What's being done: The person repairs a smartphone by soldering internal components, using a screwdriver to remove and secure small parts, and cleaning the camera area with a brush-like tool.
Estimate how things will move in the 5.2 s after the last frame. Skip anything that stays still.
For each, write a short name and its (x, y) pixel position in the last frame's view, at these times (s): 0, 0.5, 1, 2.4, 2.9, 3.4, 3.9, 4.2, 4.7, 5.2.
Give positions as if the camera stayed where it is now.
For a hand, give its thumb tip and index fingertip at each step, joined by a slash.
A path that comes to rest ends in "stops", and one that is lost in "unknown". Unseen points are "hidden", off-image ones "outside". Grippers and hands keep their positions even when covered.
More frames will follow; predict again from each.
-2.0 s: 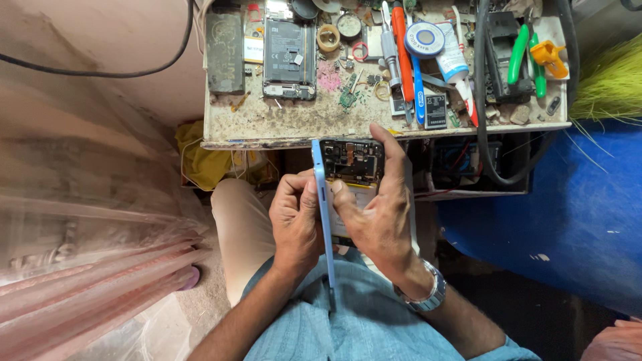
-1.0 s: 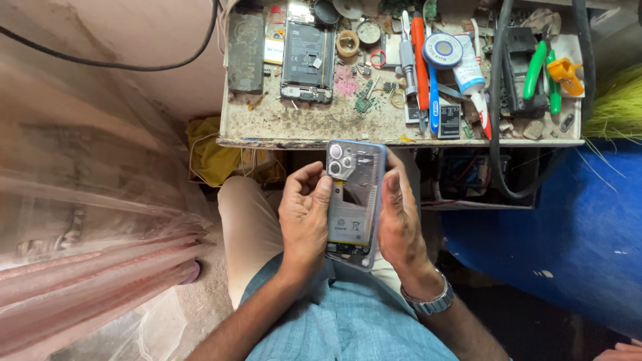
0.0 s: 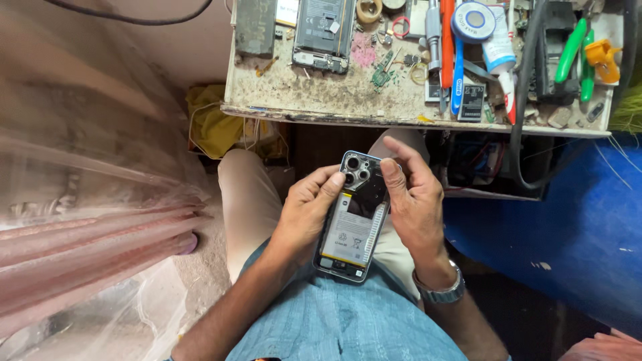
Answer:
blue smartphone with exposed battery: (353, 217) (347, 193) (356, 213) (351, 190) (341, 144) (353, 138) (364, 132) (383, 125) stops
left hand: (340, 175)/(356, 171) (315, 162)/(333, 151) (333, 197)/(345, 180) (322, 174)/(338, 159) (315, 161)/(329, 151) (339, 212)/(350, 205) (306, 208)/(281, 206) (337, 213)/(306, 215) (337, 212)/(304, 213) (330, 197)/(307, 199)
right hand: (382, 162)/(385, 140) (370, 197)/(377, 162) (385, 190)/(379, 176) (380, 191)/(375, 183) (366, 209)/(354, 205) (373, 201)/(362, 205) (385, 195)/(373, 197) (396, 190)/(383, 194) stops

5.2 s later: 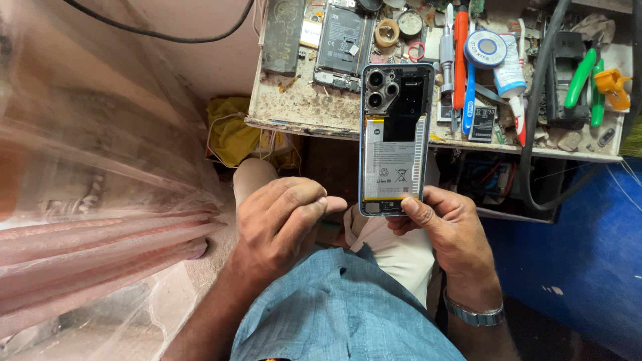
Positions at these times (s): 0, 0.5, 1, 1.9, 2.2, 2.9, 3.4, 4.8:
blue smartphone with exposed battery: (395, 139) (387, 151) (379, 194) (371, 183) (367, 185) (372, 191) (371, 185) (370, 206)
left hand: (346, 203)/(325, 203) (337, 199)/(326, 199) (345, 182)/(362, 167) (360, 193)/(365, 139) (324, 187)/(329, 165) (315, 194)/(327, 185) (312, 171)/(328, 165) (362, 231)/(356, 203)
right hand: (409, 201)/(396, 204) (414, 206)/(394, 207) (429, 197)/(400, 216) (398, 194)/(401, 174) (411, 197)/(413, 179) (442, 204)/(415, 155) (428, 190)/(417, 171) (386, 217)/(392, 199)

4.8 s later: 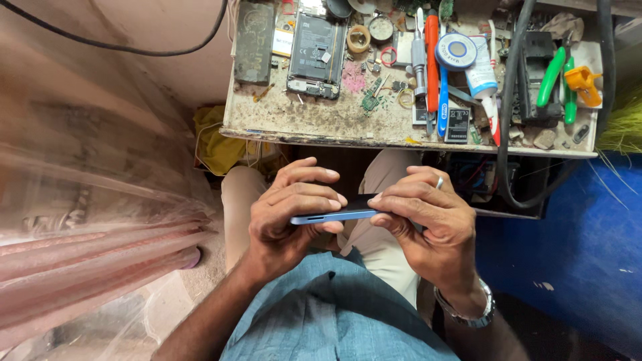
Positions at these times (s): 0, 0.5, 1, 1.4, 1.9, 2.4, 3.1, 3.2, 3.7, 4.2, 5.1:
blue smartphone with exposed battery: (351, 210) (353, 195) (382, 207) (368, 196) (406, 167) (407, 152) (390, 80) (373, 64) (329, 74) (384, 98) (348, 81)
left hand: (344, 235)/(337, 207) (321, 212)/(306, 160) (326, 190)/(315, 188) (351, 175)/(354, 174) (329, 58)/(321, 42) (329, 60)/(306, 55) (305, 56)/(313, 52) (308, 55)/(314, 53) (296, 65)/(298, 64) (312, 79)/(307, 68) (286, 63)/(290, 67)
right hand: (367, 220)/(372, 202) (388, 200)/(384, 189) (372, 215)/(350, 210) (393, 196)/(352, 197) (427, 172)/(410, 163) (427, 157)/(411, 140) (398, 101)/(416, 74) (382, 106)/(402, 73) (361, 116)/(362, 75) (402, 98)/(396, 81) (356, 87)/(376, 58)

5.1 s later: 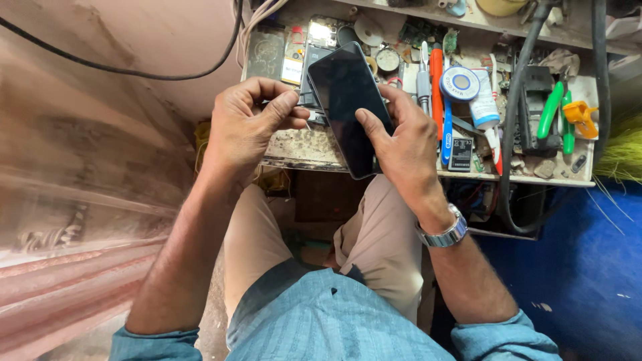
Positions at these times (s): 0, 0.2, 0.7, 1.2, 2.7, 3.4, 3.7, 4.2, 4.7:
blue smartphone with exposed battery: (352, 108) (348, 106) (344, 107) (343, 98) (343, 98) (348, 109) (371, 100) (384, 138) (376, 134)
small SIM card tray: (304, 99) (305, 103) (312, 114) (337, 128) (339, 149) (315, 124) (312, 104) (348, 89) (333, 94)
left hand: (294, 92)/(297, 95) (293, 96)/(296, 98) (299, 103)/(301, 105) (326, 131)/(323, 119) (331, 150)/(338, 144) (302, 127)/(305, 120) (301, 101)/(306, 94) (335, 81)/(337, 81) (327, 85)/(332, 84)
right hand: (360, 114)/(379, 87) (354, 112)/(379, 89) (355, 106)/(371, 87) (354, 113)/(349, 111) (344, 145)/(349, 127) (347, 116)/(375, 93) (385, 90)/(377, 93) (403, 118)/(383, 103) (388, 128)/(385, 94)

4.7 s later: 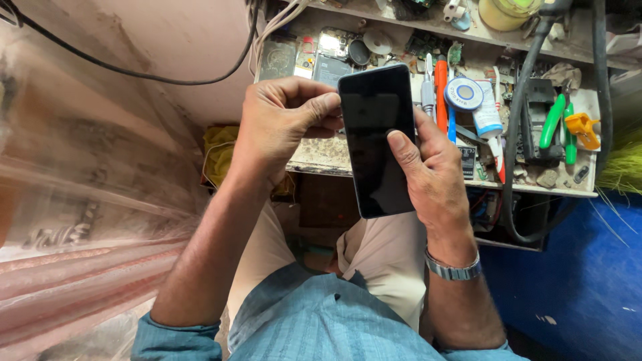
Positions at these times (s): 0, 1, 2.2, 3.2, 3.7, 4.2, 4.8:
blue smartphone with exposed battery: (379, 141) (370, 163) (341, 174) (308, 184) (310, 182) (313, 186) (323, 182)
grey precision screwdriver: (428, 93) (428, 93) (428, 93) (426, 91) (441, 122) (419, 154) (403, 146)
left hand: (334, 94)/(338, 93) (330, 114)/(336, 87) (346, 194)/(325, 157) (303, 189)/(338, 171) (315, 177)/(316, 163) (314, 177)/(307, 152) (328, 177)/(311, 135)
right hand: (391, 135)/(388, 104) (386, 148)/(374, 125) (348, 207)/(360, 172) (430, 99)/(442, 99) (431, 128)/(432, 116) (402, 163)/(407, 151) (398, 154)/(399, 141)

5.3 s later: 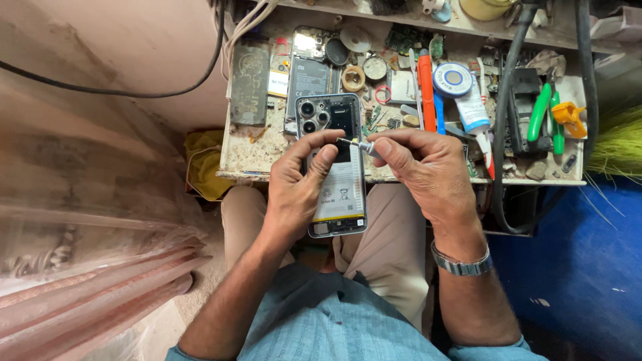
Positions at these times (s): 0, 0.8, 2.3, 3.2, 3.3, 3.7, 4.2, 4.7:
grey precision screwdriver: (379, 150) (396, 158) (383, 130) (395, 137) (394, 139) (395, 141) (380, 137) (393, 143)
left hand: (335, 151)/(341, 136) (336, 150)/(339, 142) (336, 179)/(347, 154) (331, 181)/(343, 156) (331, 183)/(343, 157) (330, 183)/(342, 157) (331, 181)/(341, 159) (334, 187)/(343, 164)
right hand: (382, 146)/(374, 140) (374, 158)/(377, 141) (374, 132)/(390, 112) (368, 141)/(381, 124) (367, 137)/(378, 126) (369, 135)/(379, 122) (365, 137)/(377, 116) (367, 139)/(377, 126)

